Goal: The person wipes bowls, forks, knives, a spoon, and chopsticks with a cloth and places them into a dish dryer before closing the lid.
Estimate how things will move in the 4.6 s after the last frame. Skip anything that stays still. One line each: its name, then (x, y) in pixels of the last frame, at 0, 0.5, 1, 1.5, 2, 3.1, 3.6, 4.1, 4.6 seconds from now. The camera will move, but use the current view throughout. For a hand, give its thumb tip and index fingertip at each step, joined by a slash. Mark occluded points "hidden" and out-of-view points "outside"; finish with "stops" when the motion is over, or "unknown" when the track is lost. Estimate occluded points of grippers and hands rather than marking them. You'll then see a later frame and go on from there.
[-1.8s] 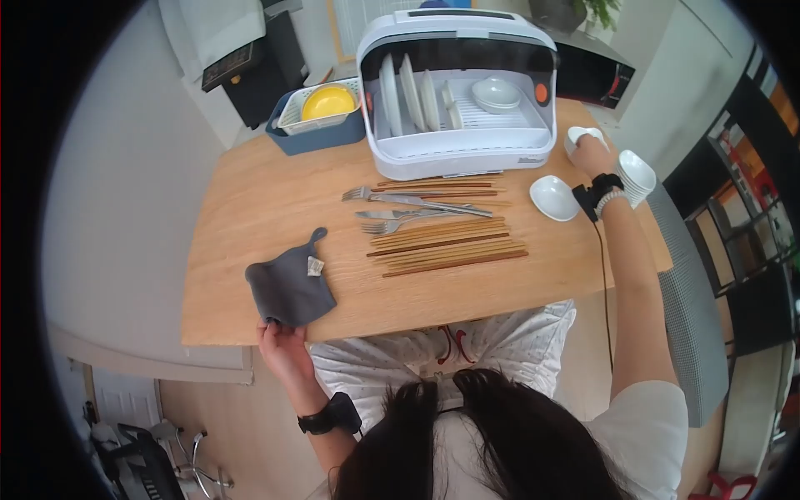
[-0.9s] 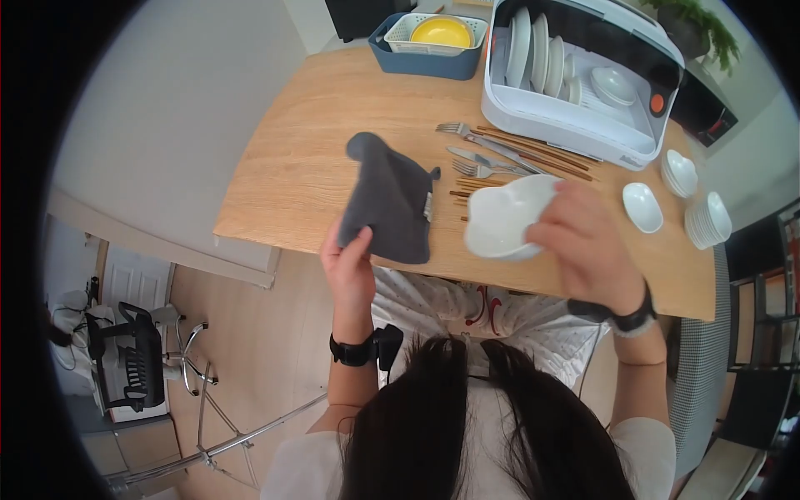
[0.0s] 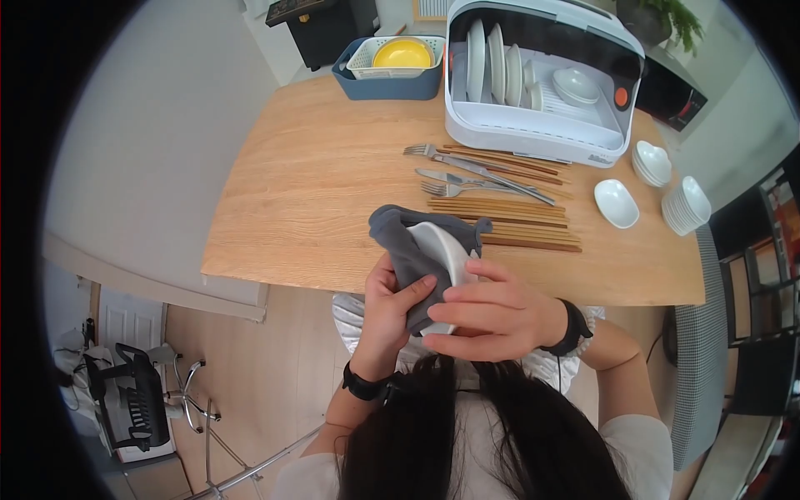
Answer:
gray cloth: (410, 256) (405, 249) (444, 239) (460, 258) (437, 254) (384, 245) (389, 245) (393, 244) (395, 246)
white spouted bowl: (445, 262) (468, 266) (488, 246) (489, 267) (470, 234) (598, 114) (582, 81) stops
left hand: (436, 281)/(426, 250) (435, 270)/(421, 250) (456, 252)/(451, 223) (460, 275)/(450, 251) (445, 243)/(435, 222) (374, 236)/(368, 225) (384, 239)/(377, 228) (390, 241)/(382, 229) (393, 243)/(385, 232)
right hand: (461, 330)/(449, 330) (492, 282)/(492, 233) (522, 262)/(517, 223) (517, 278)/(518, 263) (511, 257)/(515, 246) (622, 119)/(622, 117) (596, 87)/(594, 94) (574, 94)/(574, 94) (572, 88)/(576, 89)

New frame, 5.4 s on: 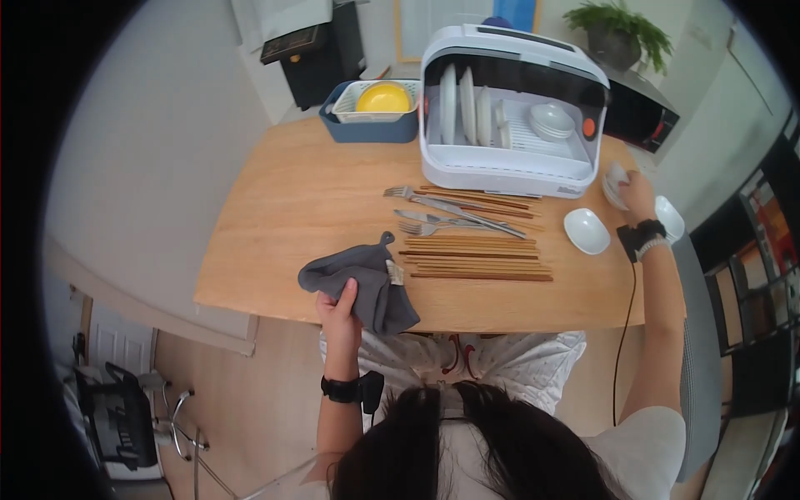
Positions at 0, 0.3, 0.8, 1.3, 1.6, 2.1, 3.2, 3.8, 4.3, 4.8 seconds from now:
gray cloth: (362, 282) (389, 276) (423, 329) (400, 282) (398, 286) (412, 290) (430, 311) (438, 336) (387, 275) (388, 271)
white spouted bowl: (618, 181) (583, 184) (465, 297) (442, 250) (437, 256) (455, 294) (464, 284) (492, 305) (577, 145) (567, 114)
left hand: (350, 280)/(349, 268) (391, 280)/(385, 264) (440, 339)/(437, 297) (413, 297)/(416, 263) (405, 290)/(409, 260) (414, 284)/(428, 278) (457, 330)/(412, 282) (458, 342)/(437, 305) (386, 271)/(379, 257) (386, 274)/(383, 258)
right hand: (624, 181)/(627, 176) (612, 195)/(600, 184) (487, 255)/(466, 263) (485, 243)/(462, 231) (490, 260)/(467, 240) (494, 277)/(476, 279) (508, 304)/(486, 284) (516, 350)/(506, 328) (574, 119)/(582, 124) (533, 88)/(541, 90)

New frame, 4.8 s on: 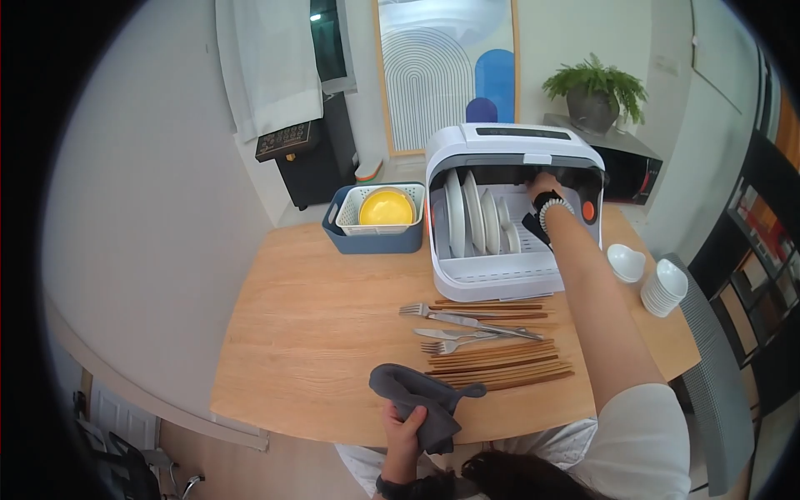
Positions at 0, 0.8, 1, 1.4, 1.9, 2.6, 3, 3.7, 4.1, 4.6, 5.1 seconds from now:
gray cloth: (422, 400) (422, 401) (424, 401) (424, 403) (413, 400) (411, 403) (465, 425) (407, 454) (444, 465) (434, 475) (469, 457)
white spouted bowl: (626, 260) (626, 260) (626, 260) (626, 260) (618, 260) (644, 224) (533, 385) (466, 408) (498, 425) (492, 437) (498, 443)
left hand: (422, 406)/(414, 386) (423, 403)/(411, 386) (426, 404)/(412, 386) (423, 405)/(414, 388) (395, 401)/(401, 382) (399, 409)/(402, 395) (476, 444)/(462, 415) (437, 467)/(411, 429) (451, 478)/(450, 447) (448, 482)/(450, 458) (477, 473)/(468, 443)
right hand: (531, 180)/(538, 180) (540, 216)/(548, 215) (535, 215)/(543, 211) (544, 218)/(543, 213) (619, 256)/(619, 252) (661, 233)/(661, 224) (569, 353)/(560, 346) (495, 407)/(481, 395) (512, 411)/(499, 400) (515, 419)/(498, 404) (497, 441)/(482, 429)

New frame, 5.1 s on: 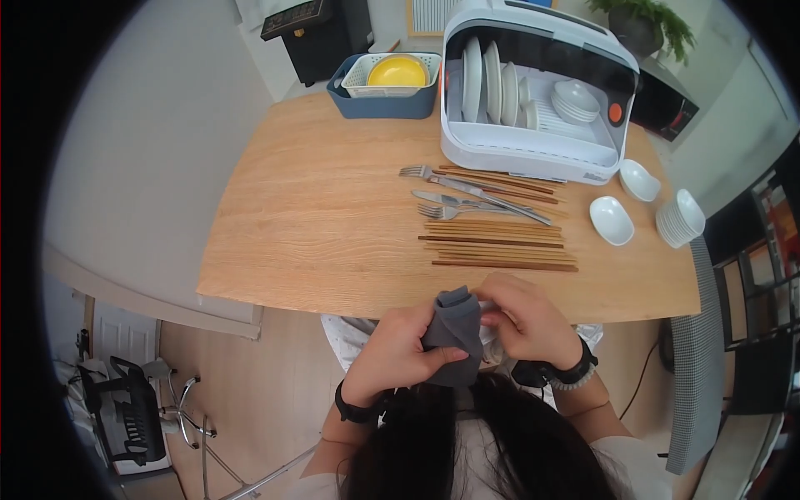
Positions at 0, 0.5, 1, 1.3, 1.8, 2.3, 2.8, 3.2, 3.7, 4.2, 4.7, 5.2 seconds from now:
gray cloth: (455, 334) (403, 319) (437, 346) (415, 323) (442, 347) (427, 322) (445, 338) (427, 320) (439, 334) (431, 327) (428, 290) (412, 280)
white spouted bowl: (489, 327) (461, 285) (479, 341) (464, 302) (483, 344) (476, 299) (483, 323) (471, 301) (477, 314) (488, 303) (539, 295) (573, 94)
left hand: (462, 355)/(456, 316) (433, 332)/(410, 282) (444, 352)/(456, 320) (417, 334)/(426, 303) (455, 361)/(466, 323) (443, 341)/(439, 288) (462, 359)/(459, 305) (449, 338)/(437, 290) (462, 363)/(457, 311) (470, 355)/(447, 293) (439, 298)/(433, 264) (403, 268)/(405, 251)
right hand: (489, 318)/(474, 298) (526, 276)/(497, 262) (485, 326)/(474, 308) (511, 279)/(496, 274) (481, 331)/(477, 315) (530, 287)/(513, 266) (489, 312)/(483, 280) (509, 309)/(502, 280) (493, 311)/(492, 278) (521, 314)/(514, 286) (565, 313)/(571, 293) (584, 86)/(589, 85)

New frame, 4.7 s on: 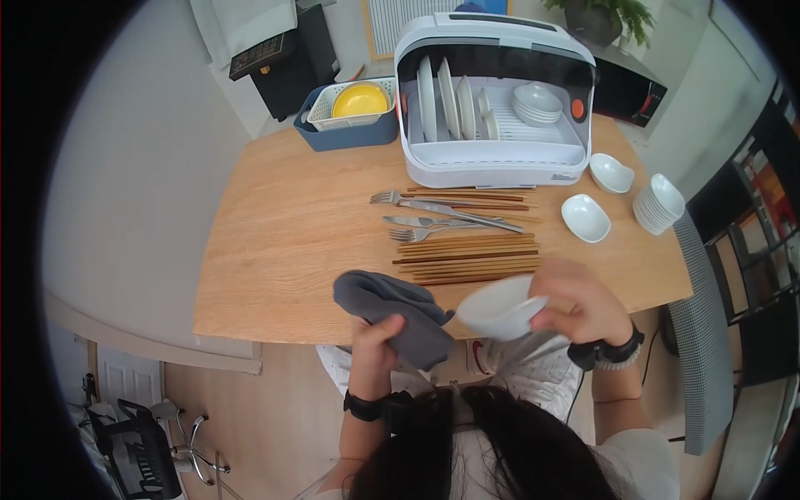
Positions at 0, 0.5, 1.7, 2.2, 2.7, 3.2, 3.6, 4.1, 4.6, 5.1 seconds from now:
gray cloth: (396, 314) (385, 305) (387, 301) (389, 304) (389, 307) (406, 298) (422, 341) (382, 313) (420, 322) (413, 317)
white spouted bowl: (500, 307) (525, 98) (533, 92) stops
white spouted bowl: (611, 172) (611, 172) (611, 172) (605, 173) (599, 173) (478, 267) (454, 315) (424, 283) (448, 311) (445, 294)
left hand: (406, 320)/(400, 288) (375, 295)/(376, 278) (379, 292)/(381, 275) (378, 294)/(377, 277) (374, 299)/(375, 279) (405, 314)/(402, 271) (444, 358)/(436, 319) (386, 329)/(394, 278) (436, 343)/(433, 306) (429, 324)/(419, 283)
right hand: (531, 322)/(535, 301) (537, 88)/(542, 86) (537, 104)/(534, 101) (554, 110)/(562, 111) (607, 175)/(608, 170) (545, 248)/(517, 237) (479, 277)/(464, 277) (479, 272)/(461, 271) (452, 311)/(452, 294) (479, 297)/(478, 286)

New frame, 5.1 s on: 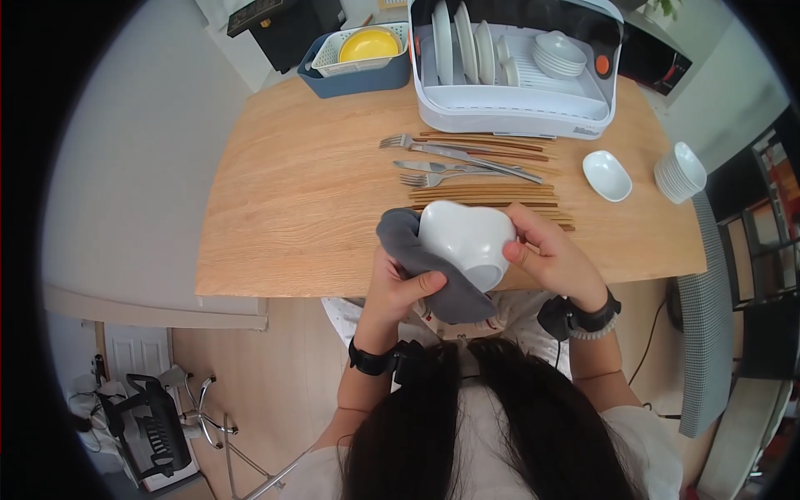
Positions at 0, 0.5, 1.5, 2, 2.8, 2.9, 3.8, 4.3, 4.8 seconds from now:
gray cloth: (428, 267) (388, 227) (385, 245) (385, 248) (388, 245) (389, 244) (385, 248) (389, 246) (394, 237)
white spouted bowl: (466, 242) (451, 256) (551, 147) (554, 42) (572, 45) (572, 44) (563, 45) stops
small white oval dish: (608, 175) (608, 175) (608, 175) (608, 175) (608, 175) (608, 175) (608, 175) (608, 175) (548, 185)
left hand: (445, 276)/(434, 230) (409, 235)/(400, 213) (362, 220)/(387, 217) (353, 219)/(387, 215) (360, 218)/(390, 210) (363, 217)/(391, 209) (362, 221)/(391, 214) (364, 222)/(387, 201) (360, 226)/(388, 201)
right hand: (501, 248)/(500, 235) (452, 285)/(454, 262) (588, 161)/(574, 152) (546, 41)/(550, 39) (528, 34)/(548, 34) (528, 34)/(552, 31) (617, 76)/(620, 68) (646, 181)/(658, 161) (575, 200)/(567, 191)

